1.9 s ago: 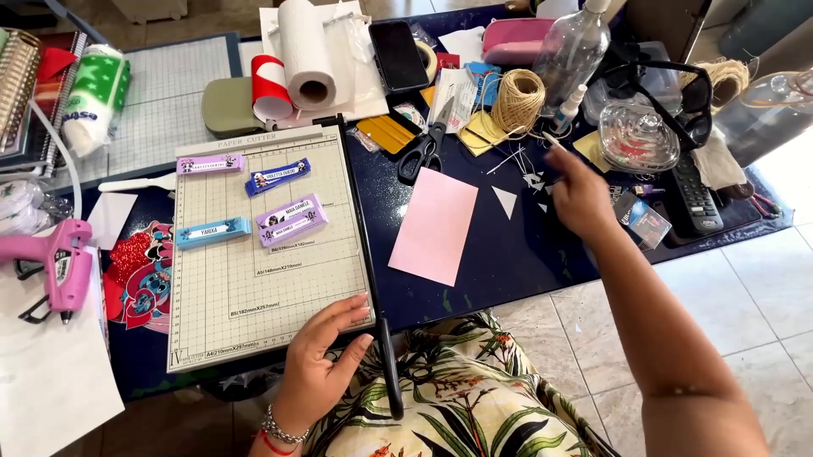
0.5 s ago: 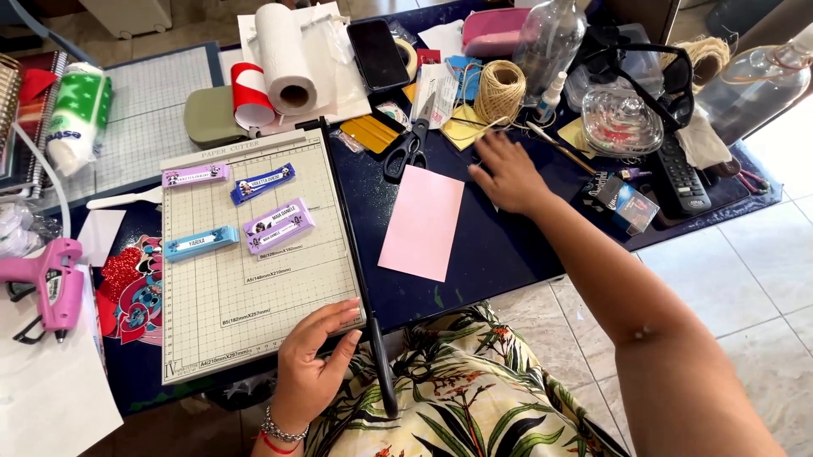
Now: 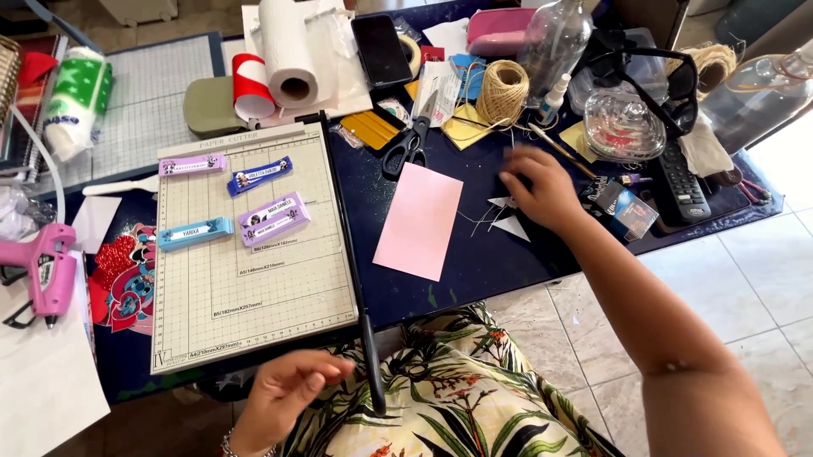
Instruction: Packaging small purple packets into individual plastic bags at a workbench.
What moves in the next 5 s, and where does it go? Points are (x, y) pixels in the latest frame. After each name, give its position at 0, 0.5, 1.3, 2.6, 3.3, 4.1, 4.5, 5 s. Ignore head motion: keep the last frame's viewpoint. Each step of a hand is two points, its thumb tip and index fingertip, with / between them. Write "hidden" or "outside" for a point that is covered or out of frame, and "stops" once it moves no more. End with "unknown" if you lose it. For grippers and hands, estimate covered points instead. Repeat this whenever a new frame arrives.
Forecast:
white paper scraps: (503, 217) (502, 218) (499, 218) (502, 213) (490, 244) (472, 294) (464, 315) (437, 327)
left hand: (324, 376)/(339, 370) (353, 365)/(368, 359) (407, 344)/(413, 333) (428, 320)/(439, 319) (468, 277)/(509, 277) (471, 275)/(504, 269) (472, 287)/(502, 278) (449, 301)/(448, 299)
right hand: (504, 175)/(502, 170) (514, 186)/(503, 172) (493, 165)/(513, 140) (518, 183)/(509, 171) (517, 192)/(486, 201) (457, 287)/(463, 315) (561, 227)/(539, 258) (446, 309)/(442, 327)

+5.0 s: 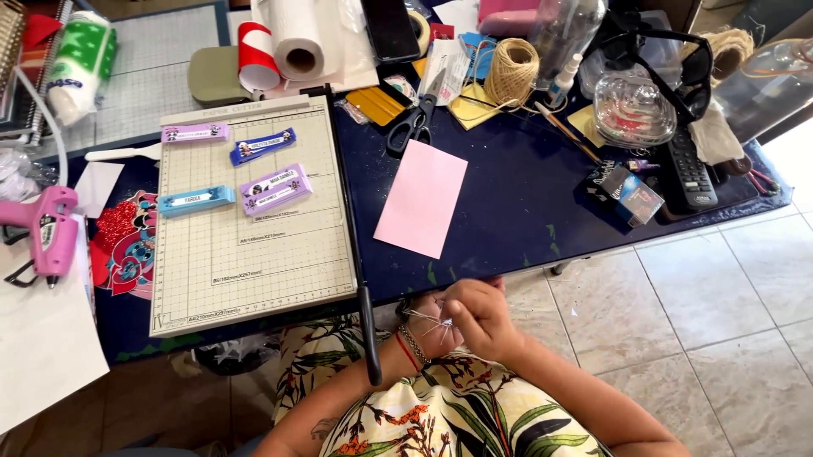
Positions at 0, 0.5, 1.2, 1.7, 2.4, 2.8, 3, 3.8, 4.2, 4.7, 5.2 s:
pink paper sheet: (420, 199) (426, 212) (583, 168) (583, 161) stops
white paper scraps: (438, 320) (437, 326) (432, 317) (427, 321) (424, 322) (424, 318) (424, 319) (175, 314) hidden hidden hidden
left hand: (452, 294)/(451, 292) (444, 287)/(468, 286) (441, 302)/(471, 290) (431, 287)/(457, 288) (431, 298)/(462, 290) (428, 299)/(459, 296) (420, 297)/(454, 296) (151, 310)/(158, 292) (188, 323)/(186, 319) (192, 358)/(200, 365) (57, 390)/(63, 370)
right hand: (450, 303)/(445, 320) (423, 307)/(423, 238) (620, 209)/(598, 175) (433, 282)/(427, 230) (382, 206)/(382, 157) (452, 337)/(427, 335) (437, 320)/(440, 313) (375, 201)/(378, 199) (357, 259)/(356, 259) (351, 257)/(351, 259) (352, 263)/(351, 265)

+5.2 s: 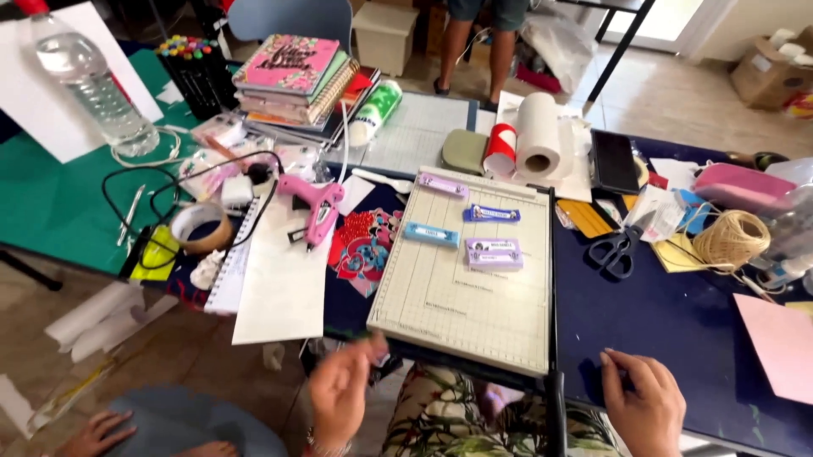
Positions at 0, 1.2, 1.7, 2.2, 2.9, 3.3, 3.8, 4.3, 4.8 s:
beige paper cutter: (471, 268) (524, 276) (543, 280) stops
left hand: (363, 359)/(371, 345) (457, 332)/(444, 298) (490, 355)/(463, 302) (486, 351)/(458, 300) (411, 272)/(420, 267) (423, 275)/(430, 271) (422, 276)/(429, 272) (414, 271)/(425, 267) (150, 242)/(164, 226)
right hand: (610, 355)/(608, 356) (615, 386)/(621, 323) (638, 388)/(642, 326) (677, 335)/(677, 333) (662, 347)/(660, 341) (663, 345)/(663, 340) (657, 345)/(656, 340) (664, 341)/(658, 332) (662, 341)/(659, 337)

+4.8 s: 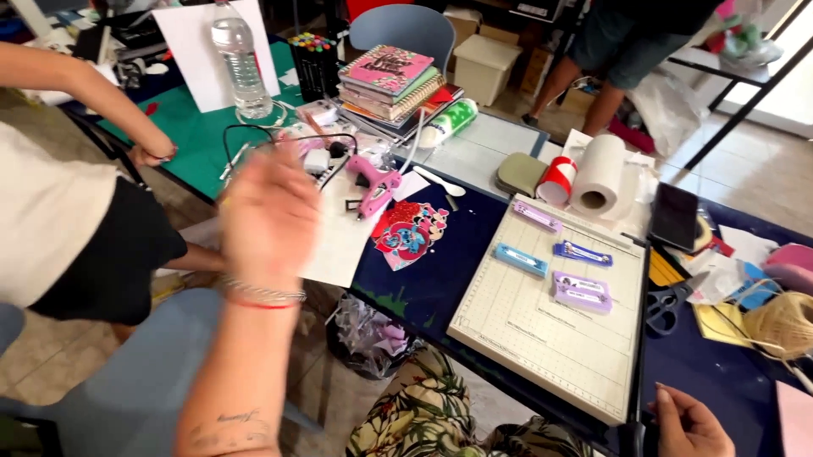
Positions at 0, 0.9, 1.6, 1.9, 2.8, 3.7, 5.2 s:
left hand: (262, 156)/(273, 149) (217, 108)/(155, 52) (331, 170)/(313, 122) (432, 271)/(429, 247) (446, 274)/(458, 272) (453, 279)/(460, 277) (453, 279)/(460, 277)
right hand: (661, 390)/(660, 386) (658, 396)/(659, 392) (656, 407)/(651, 399) (654, 410)/(655, 404) (665, 414)/(662, 407) (661, 410)/(660, 402) (656, 406)/(655, 398)

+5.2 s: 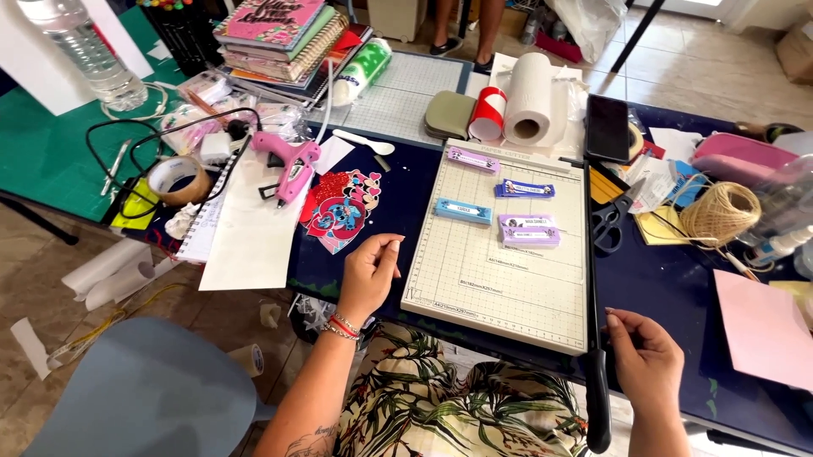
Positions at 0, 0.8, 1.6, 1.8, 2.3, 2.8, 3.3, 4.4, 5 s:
left hand: (394, 246)/(402, 241) (395, 246)/(403, 242) (389, 244)/(391, 243) (391, 244)/(390, 244) (392, 247)/(387, 248) (392, 246)/(387, 247) (393, 249)/(388, 249) (392, 249)/(388, 252) (375, 262)/(391, 271)
right hand: (611, 319)/(610, 312) (612, 321)/(611, 314) (628, 325)/(628, 321) (629, 335)/(625, 331) (623, 335)/(618, 333) (626, 334)/(620, 333) (640, 341)/(620, 336) stops

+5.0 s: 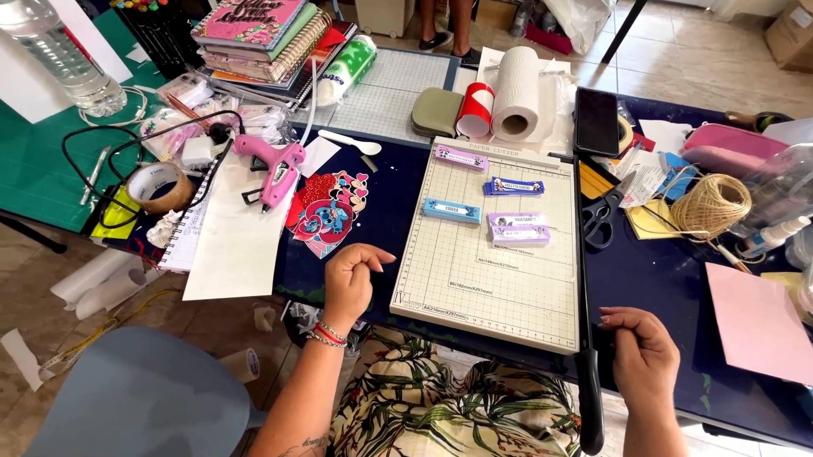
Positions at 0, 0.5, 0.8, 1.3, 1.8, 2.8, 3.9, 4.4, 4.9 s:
left hand: (363, 264)/(379, 273) (361, 269)/(378, 278) (363, 267)/(381, 278) (364, 264)/(382, 274) (365, 264)/(384, 274) (365, 265)/(380, 275) (384, 255)/(374, 211) (447, 337)/(449, 293) (472, 320)/(447, 250)
right hand: (625, 334)/(604, 328) (623, 335)/(602, 334) (621, 334)/(601, 336) (619, 333)/(599, 334) (617, 334)/(599, 334) (618, 334)/(598, 327) (610, 315)/(625, 287) (599, 372)/(550, 318) (493, 343)/(517, 269)

